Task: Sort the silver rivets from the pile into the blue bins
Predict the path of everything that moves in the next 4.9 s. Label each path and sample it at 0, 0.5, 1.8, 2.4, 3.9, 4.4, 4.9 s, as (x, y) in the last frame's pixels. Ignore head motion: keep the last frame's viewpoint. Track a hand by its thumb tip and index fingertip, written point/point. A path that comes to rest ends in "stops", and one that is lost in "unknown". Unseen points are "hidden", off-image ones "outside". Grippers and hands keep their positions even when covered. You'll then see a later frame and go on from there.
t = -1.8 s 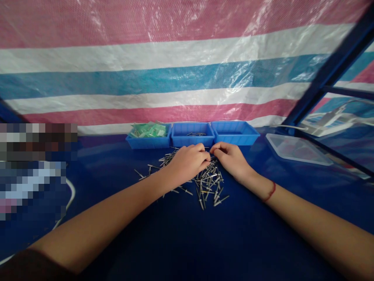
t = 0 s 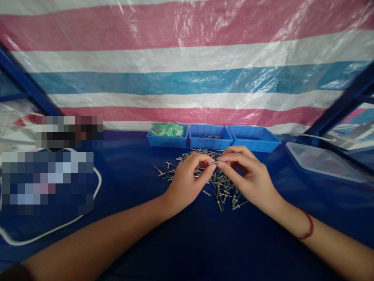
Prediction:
silver rivet: hidden hidden hidden hidden (218, 169) (223, 131) hidden
left hand: (212, 167)/(213, 166) (214, 166)/(213, 163) (214, 174)/(213, 175) (208, 174)/(206, 178) (217, 171)/(217, 172) (210, 163)/(208, 150) (208, 174)/(211, 176)
right hand: (221, 165)/(217, 162) (219, 171)/(213, 171) (231, 156)/(227, 154) (231, 158)/(226, 155) (222, 171)/(219, 169) (227, 134)/(224, 137) (236, 149)/(234, 146)

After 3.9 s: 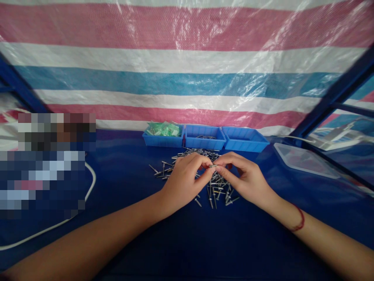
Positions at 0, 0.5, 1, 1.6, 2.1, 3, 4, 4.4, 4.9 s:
silver rivet: (213, 166) (218, 131) hidden hidden hidden hidden hidden hidden hidden
silver rivet: hidden hidden hidden hidden hidden (212, 167) (213, 167) (213, 158) hidden
left hand: (212, 168)/(212, 169) (206, 161)/(204, 148) (203, 172)/(206, 174) (208, 179)/(205, 181) (203, 172)/(199, 176) (211, 170)/(211, 172) (210, 165)/(207, 168) (210, 169)/(210, 162) (205, 175)/(205, 174)
right hand: (217, 168)/(214, 167) (221, 134)/(219, 137) (230, 148)/(228, 146) (223, 155)/(220, 154) (222, 157)/(218, 156) (215, 166)/(216, 169) (215, 171)/(210, 174) (219, 160)/(215, 165) (216, 138)/(215, 139)

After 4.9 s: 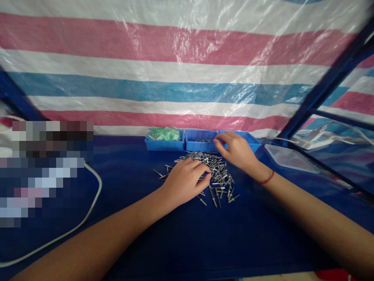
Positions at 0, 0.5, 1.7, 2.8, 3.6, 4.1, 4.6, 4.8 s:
silver rivet: hidden hidden (217, 167) (219, 137) hidden hidden hidden hidden
left hand: (209, 175)/(208, 174) (213, 177)/(209, 178) (215, 171)/(214, 173) (205, 165)/(210, 156) (208, 174)/(206, 175) (206, 168)/(204, 170) (213, 170)/(213, 171) (214, 169)/(215, 169)
right hand: (216, 141)/(214, 142) (225, 154)/(222, 156) (220, 169)/(216, 166) (223, 140)/(218, 142) (225, 155)/(221, 156) (217, 174)/(212, 170) (217, 172)/(212, 174) (218, 170)/(214, 172)

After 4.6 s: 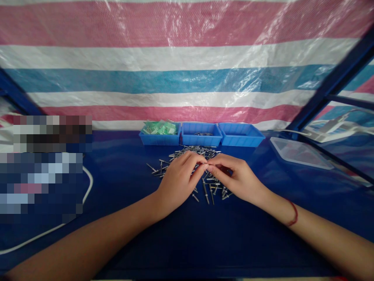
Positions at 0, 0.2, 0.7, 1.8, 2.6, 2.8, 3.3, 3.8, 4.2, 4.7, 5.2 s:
left hand: (205, 166)/(205, 167) (205, 165)/(207, 164) (204, 164)/(205, 162) (196, 169)/(192, 165) (195, 162)/(196, 165) (201, 163)/(201, 167) (203, 167)/(202, 170) (200, 166)/(199, 168) (201, 165)/(199, 166) (189, 161)/(193, 158) (214, 184)/(220, 176)
right hand: (209, 168)/(204, 170) (209, 166)/(206, 168) (212, 166)/(213, 163) (210, 126)/(211, 126) (212, 159)/(210, 159) (205, 165)/(203, 164) (206, 166)/(201, 163) (208, 165)/(201, 162) (207, 166)/(201, 165) (211, 125)/(209, 125) (221, 148)/(216, 147)

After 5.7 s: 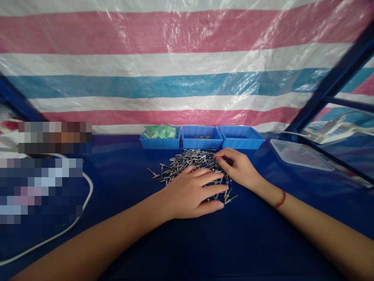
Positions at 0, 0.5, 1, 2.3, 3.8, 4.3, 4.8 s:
silver rivet: hidden hidden hidden (206, 165) (209, 167) (210, 129) hidden
left hand: (222, 205)/(226, 188) (208, 183)/(200, 181) (202, 175)/(199, 175) (202, 167)/(202, 169) (206, 168)/(209, 168) (192, 161)/(199, 157) (201, 174)/(203, 175)
right hand: (218, 158)/(213, 159) (220, 159)/(214, 159) (217, 163)/(212, 164) (212, 168)/(209, 169) (212, 171)/(212, 169) (210, 131)/(211, 135) (214, 161)/(211, 162)

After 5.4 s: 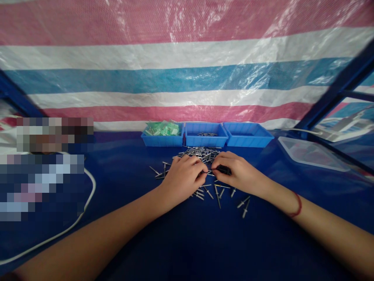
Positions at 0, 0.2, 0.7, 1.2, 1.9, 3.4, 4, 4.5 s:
silver rivet: hidden hidden hidden hidden (203, 166) (213, 162) (212, 162) hidden
left hand: (205, 174)/(206, 174) (205, 174)/(205, 175) (206, 173)/(204, 176) (204, 174)/(203, 176) (200, 165)/(202, 167) (211, 167)/(211, 169) (208, 163)/(206, 165) (194, 158)/(197, 158)
right hand: (215, 171)/(212, 172) (216, 170)/(212, 171) (216, 169)/(208, 170) (215, 171)/(211, 173) (212, 170)/(208, 169) (217, 165)/(213, 163) (216, 168)/(211, 173) (218, 128)/(217, 130)

